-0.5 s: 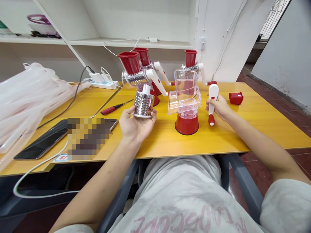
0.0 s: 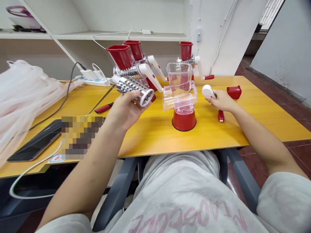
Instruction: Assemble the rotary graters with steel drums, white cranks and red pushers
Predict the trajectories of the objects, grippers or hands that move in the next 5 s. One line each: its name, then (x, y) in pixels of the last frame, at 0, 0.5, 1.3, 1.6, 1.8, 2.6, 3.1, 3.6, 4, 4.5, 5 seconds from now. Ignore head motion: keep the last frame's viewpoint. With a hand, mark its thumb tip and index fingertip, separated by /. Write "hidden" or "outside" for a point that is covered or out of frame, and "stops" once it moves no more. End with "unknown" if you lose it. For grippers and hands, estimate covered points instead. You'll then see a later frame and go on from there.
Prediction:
perforated steel drum with white ends: (133, 89) (145, 86) (162, 100) (165, 99) (169, 99) (173, 97) (177, 96) (181, 95) (181, 93) (179, 93) (174, 92)
white crank with red grip: (213, 99) (210, 101) (206, 102) (203, 104) (203, 104) (204, 101) (206, 99) (209, 100) (210, 97) (215, 88) (208, 97)
clear grater body with red base: (182, 100) (182, 100) (182, 100) (182, 100) (182, 100) (183, 100) (184, 100) (183, 99) (182, 98) (180, 98) (177, 97)
left hand: (136, 88)/(133, 83) (148, 91)/(135, 81) (156, 97)/(153, 90) (146, 85)/(142, 82) (171, 119)/(159, 80) (157, 99)/(161, 88) (165, 105)/(162, 88) (173, 112)/(166, 88) (172, 109)/(163, 99) (173, 106)/(166, 103) (167, 101)/(158, 101)
right hand: (205, 98)/(210, 99) (198, 96)/(205, 99) (203, 89)/(201, 95) (204, 93)/(198, 96) (204, 95)/(197, 97) (196, 103)/(195, 92) (192, 109)/(191, 85) (192, 106)/(193, 85) (199, 94)/(206, 92) (206, 84)/(212, 88) (207, 88)/(202, 92)

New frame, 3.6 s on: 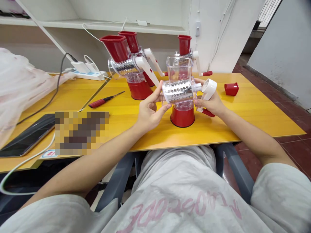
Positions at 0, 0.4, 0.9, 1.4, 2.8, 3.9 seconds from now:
perforated steel drum with white ends: (179, 91) (179, 89) (177, 89) (172, 88) stops
white crank with red grip: (207, 96) (207, 94) (212, 85) (205, 93) (200, 85) (204, 97)
clear grater body with red base: (181, 95) (180, 93) (178, 93) (174, 92) (172, 91) (171, 92)
left hand: (171, 107)/(163, 83) (170, 105)/(160, 95) (171, 102)/(164, 99) (165, 97)/(155, 97) (161, 94)/(160, 96) (165, 100)/(165, 96)
right hand: (190, 102)/(190, 81) (197, 90)/(203, 89) (204, 80)/(209, 85) (205, 84)/(199, 88) (199, 89)/(201, 86) (203, 87)/(200, 102)

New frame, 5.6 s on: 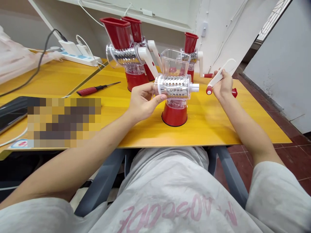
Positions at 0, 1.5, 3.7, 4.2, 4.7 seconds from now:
perforated steel drum with white ends: (174, 87) (170, 85) (163, 90) (163, 90) (166, 90)
clear grater body with red base: (175, 91) (172, 90) (167, 95) (167, 95) (169, 95)
left hand: (168, 99)/(165, 96) (162, 91)/(159, 90) (153, 90)/(152, 90) (153, 91)/(154, 90) (154, 92)/(154, 93)

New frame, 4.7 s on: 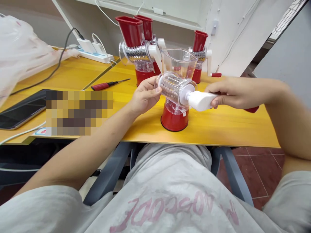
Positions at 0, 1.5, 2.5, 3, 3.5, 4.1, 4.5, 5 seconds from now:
perforated steel drum with white ends: (174, 87) (173, 80) (179, 85) (182, 83) (182, 83) (184, 81) (180, 80) (178, 78)
white crank with red grip: hidden (200, 103) (214, 104) (224, 100) (215, 100) (221, 98) (219, 92) (203, 105)
clear grater body with red base: (176, 93) (176, 85) (181, 89) (183, 88) (183, 89) (184, 83) (180, 85) (178, 83)
left hand: (163, 88)/(162, 90) (161, 84)/(161, 83) (166, 86)/(164, 92) (166, 82)/(167, 89) (168, 86)/(168, 91) (173, 89)/(167, 95) (171, 86)/(168, 90) (171, 85)/(169, 87)

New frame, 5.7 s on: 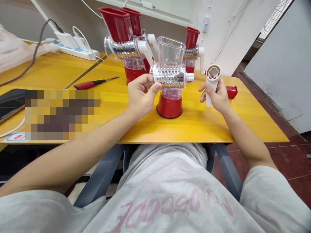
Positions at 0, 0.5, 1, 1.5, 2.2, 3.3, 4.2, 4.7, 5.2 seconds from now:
perforated steel drum with white ends: (170, 76) (170, 76) (170, 76) (173, 81) (176, 83) (177, 84) (168, 80) stops
white crank with red grip: (211, 84) (209, 88) (206, 88) (200, 81) (204, 84) (202, 87) (192, 101) (194, 96) (200, 97)
clear grater body with red base: (170, 81) (170, 81) (170, 81) (173, 83) (175, 86) (176, 86) (170, 85) stops
left hand: (160, 85)/(158, 85) (160, 84)/(159, 85) (161, 85)/(158, 86) (171, 95)/(158, 95) (172, 98)/(162, 101) (174, 100)/(167, 101) (158, 93)/(155, 82) (160, 87)/(157, 87) (159, 86)/(159, 84)
right hand: (203, 83)/(207, 80) (200, 86)/(209, 84) (198, 86)/(209, 88) (190, 83)/(198, 84) (190, 86)/(206, 87) (193, 91)/(200, 87) (190, 113)/(187, 113) (198, 92)/(189, 104) (202, 95)/(196, 102)

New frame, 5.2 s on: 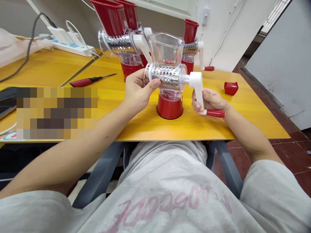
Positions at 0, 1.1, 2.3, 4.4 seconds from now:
left hand: (157, 82)/(157, 80) (160, 82)/(159, 81) (162, 81)/(159, 82) (165, 88)/(158, 68)
right hand: (201, 91)/(195, 99) (197, 89)/(192, 97) (195, 85)/(189, 95) unknown

